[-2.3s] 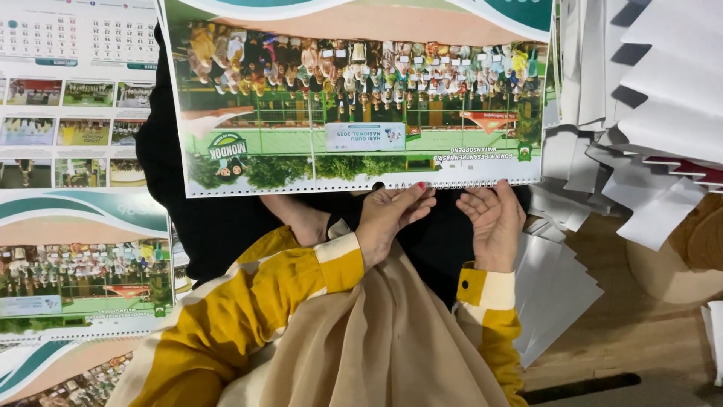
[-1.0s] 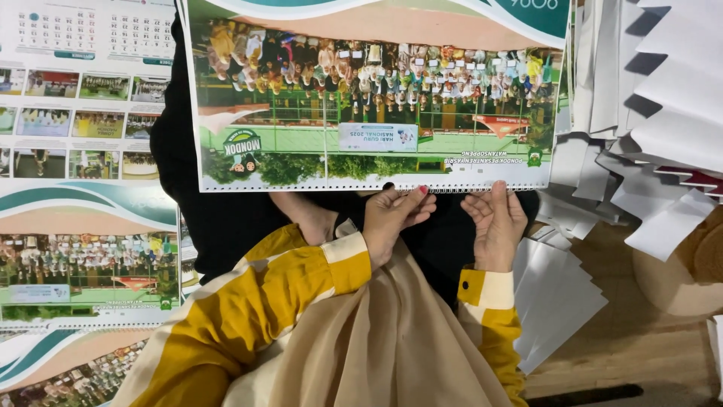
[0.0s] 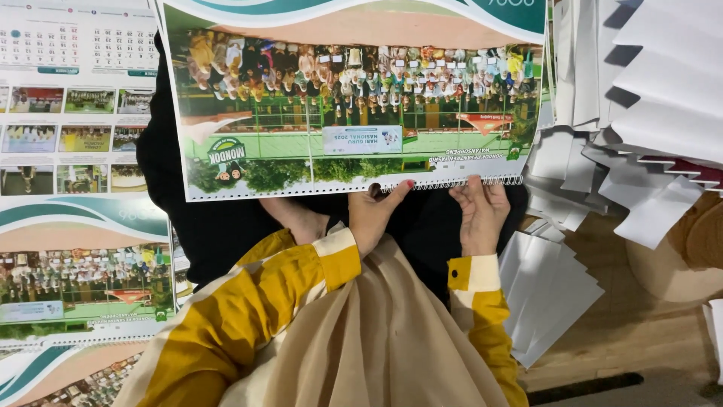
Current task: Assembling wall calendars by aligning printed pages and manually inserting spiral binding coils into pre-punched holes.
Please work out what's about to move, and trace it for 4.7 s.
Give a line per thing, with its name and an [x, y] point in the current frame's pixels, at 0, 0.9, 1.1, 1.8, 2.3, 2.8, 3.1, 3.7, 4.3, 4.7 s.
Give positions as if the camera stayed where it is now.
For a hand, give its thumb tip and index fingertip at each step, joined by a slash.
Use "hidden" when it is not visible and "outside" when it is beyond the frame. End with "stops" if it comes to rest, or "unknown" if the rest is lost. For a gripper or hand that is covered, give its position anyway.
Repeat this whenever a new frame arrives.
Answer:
2026 wall calendar: [356, 93] [351, 102] [346, 98] [372, 90] [372, 90] [372, 90] [372, 90] [372, 90] [372, 90] [377, 83]
white wire binding coil: [454, 184] [470, 179] [481, 177] [475, 177] stops
white wire binding coil: hidden hidden hidden hidden [503, 280] [380, 212] [357, 240] [313, 227] [305, 209] [302, 197]
left hand: [411, 185]/[388, 204] [423, 184]/[412, 195] [428, 184]/[424, 191] [425, 203]/[428, 201] [431, 257]/[439, 228] [330, 249]/[334, 212] [336, 203]/[357, 205] [295, 221]/[300, 212] [290, 216]/[293, 203] [280, 189]/[288, 197]
right hand: [475, 181]/[478, 176] [514, 186]/[504, 179] [578, 256]/[559, 252] [516, 298]/[521, 304] [535, 277]/[517, 260] [368, 212]/[370, 205] [356, 229]/[339, 227] [365, 240]/[352, 211] [352, 196]/[342, 194] [337, 184]/[337, 199]

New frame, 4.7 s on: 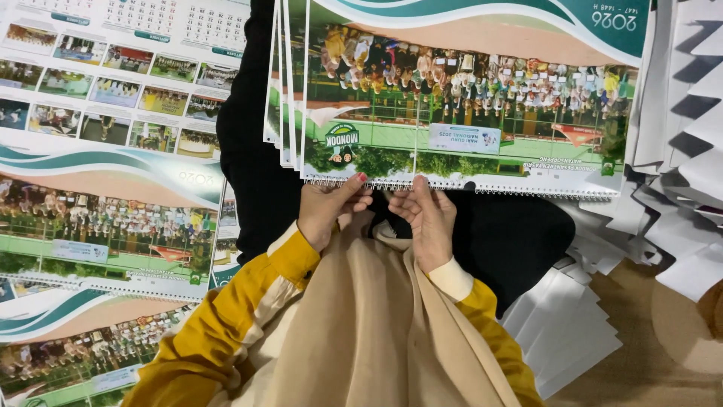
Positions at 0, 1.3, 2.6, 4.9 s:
2026 wall calendar: [472, 90] [465, 84] [459, 88] [258, 98]
left hand: [365, 174]/[365, 185] [339, 171]/[335, 193] [330, 194]/[323, 201] unknown
right hand: [420, 178]/[413, 193] [427, 183]/[422, 196] [432, 192]/[428, 201] [620, 203]/[613, 189]

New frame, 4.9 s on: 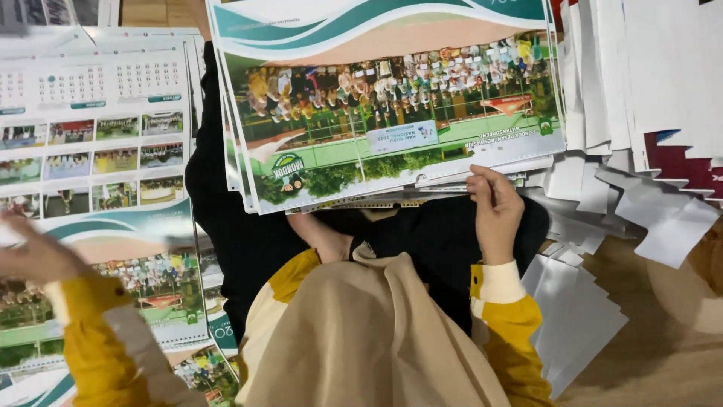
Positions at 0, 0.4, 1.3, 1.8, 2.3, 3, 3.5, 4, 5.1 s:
set of punched calendar pages: [390, 102] [397, 102] [403, 101] [407, 98] [392, 89] [402, 87] [401, 85] [403, 85] [403, 91]
right hand: [481, 181]/[472, 170] [443, 197]/[436, 190] [465, 183]/[457, 176] [470, 179]/[461, 166] [562, 160]/[572, 149] [512, 159]/[516, 146] [481, 163]/[482, 146] [484, 156]/[485, 137] [466, 162]/[478, 150]

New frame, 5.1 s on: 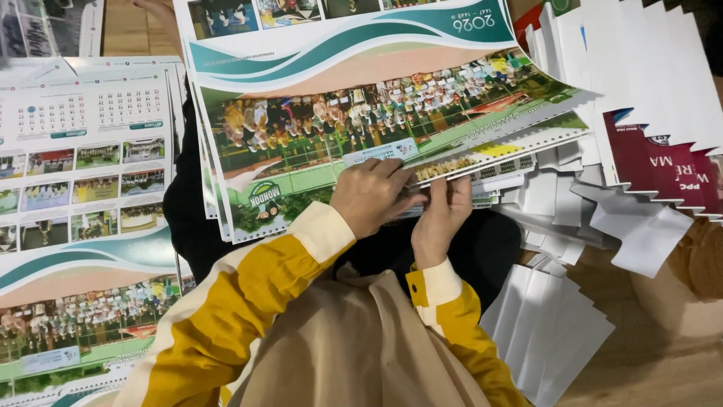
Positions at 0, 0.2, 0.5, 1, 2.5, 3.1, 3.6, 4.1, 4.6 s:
set of punched calendar pages: [373, 113] [373, 114] [336, 100] [363, 106] [361, 111] [358, 103] [348, 98] [324, 95] [264, 70]
left hand: [419, 195]/[409, 171] [412, 185]/[412, 171] [376, 136]/[387, 116] [423, 186]/[423, 162] [406, 181]/[414, 172] [430, 182]/[428, 152] [409, 151]/[418, 143] [378, 117]/[409, 93] [213, 49]/[229, 12]
right hand: [438, 178]/[449, 166] [435, 174]/[443, 163] [448, 187]/[449, 172] [441, 176]/[442, 165] [540, 166]/[543, 163] [454, 169]/[464, 148] [449, 180]/[457, 162] [438, 183]/[442, 201] [436, 182]/[445, 206]

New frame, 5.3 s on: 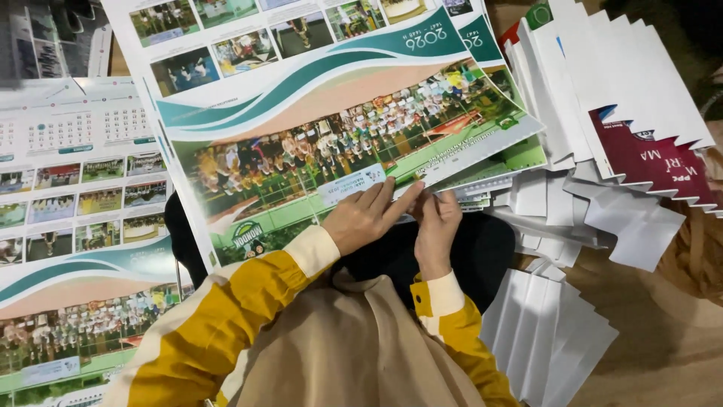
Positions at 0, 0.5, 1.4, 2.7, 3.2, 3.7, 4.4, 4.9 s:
set of punched calendar pages: [328, 119] [363, 110] [370, 97] [351, 94] outside outside outside [338, 129]
left hand: [396, 196]/[424, 183] [411, 199]/[427, 181] [373, 173]/[384, 157] [194, 126]/[168, 90] outside unknown
right hand: [428, 193]/[430, 180] [423, 196]/[418, 193] [472, 182]/[456, 169] [492, 153]/[498, 135] outside outside [526, 84]/[561, 70] [475, 133]/[492, 112]

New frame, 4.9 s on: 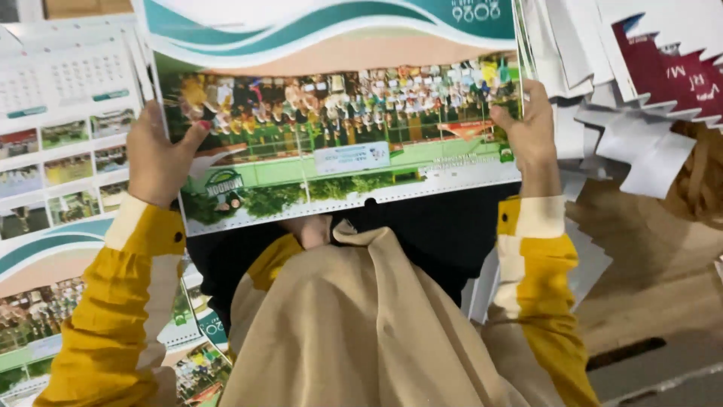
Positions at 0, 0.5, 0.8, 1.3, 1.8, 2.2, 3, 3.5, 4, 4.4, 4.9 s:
set of punched calendar pages: [339, 107] [333, 120] [331, 122] [349, 119] [368, 115] [421, 101] [375, 64] [381, 34] [455, 75] [465, 105] [445, 109]
pleated white paper sheet: [491, 277] [491, 277] [491, 277] [491, 277] [518, 255] [516, 260] [574, 172] [661, 41] [675, 108] stops
left hand: [202, 122]/[168, 112] [194, 148]/[154, 123] [209, 248]/[173, 184] unknown
right hand: [493, 112]/[513, 87] [493, 131]/[515, 103] [496, 175]/[510, 141] [569, 235]/[561, 235] [512, 280]/[541, 289] [508, 292]/[519, 298] unknown

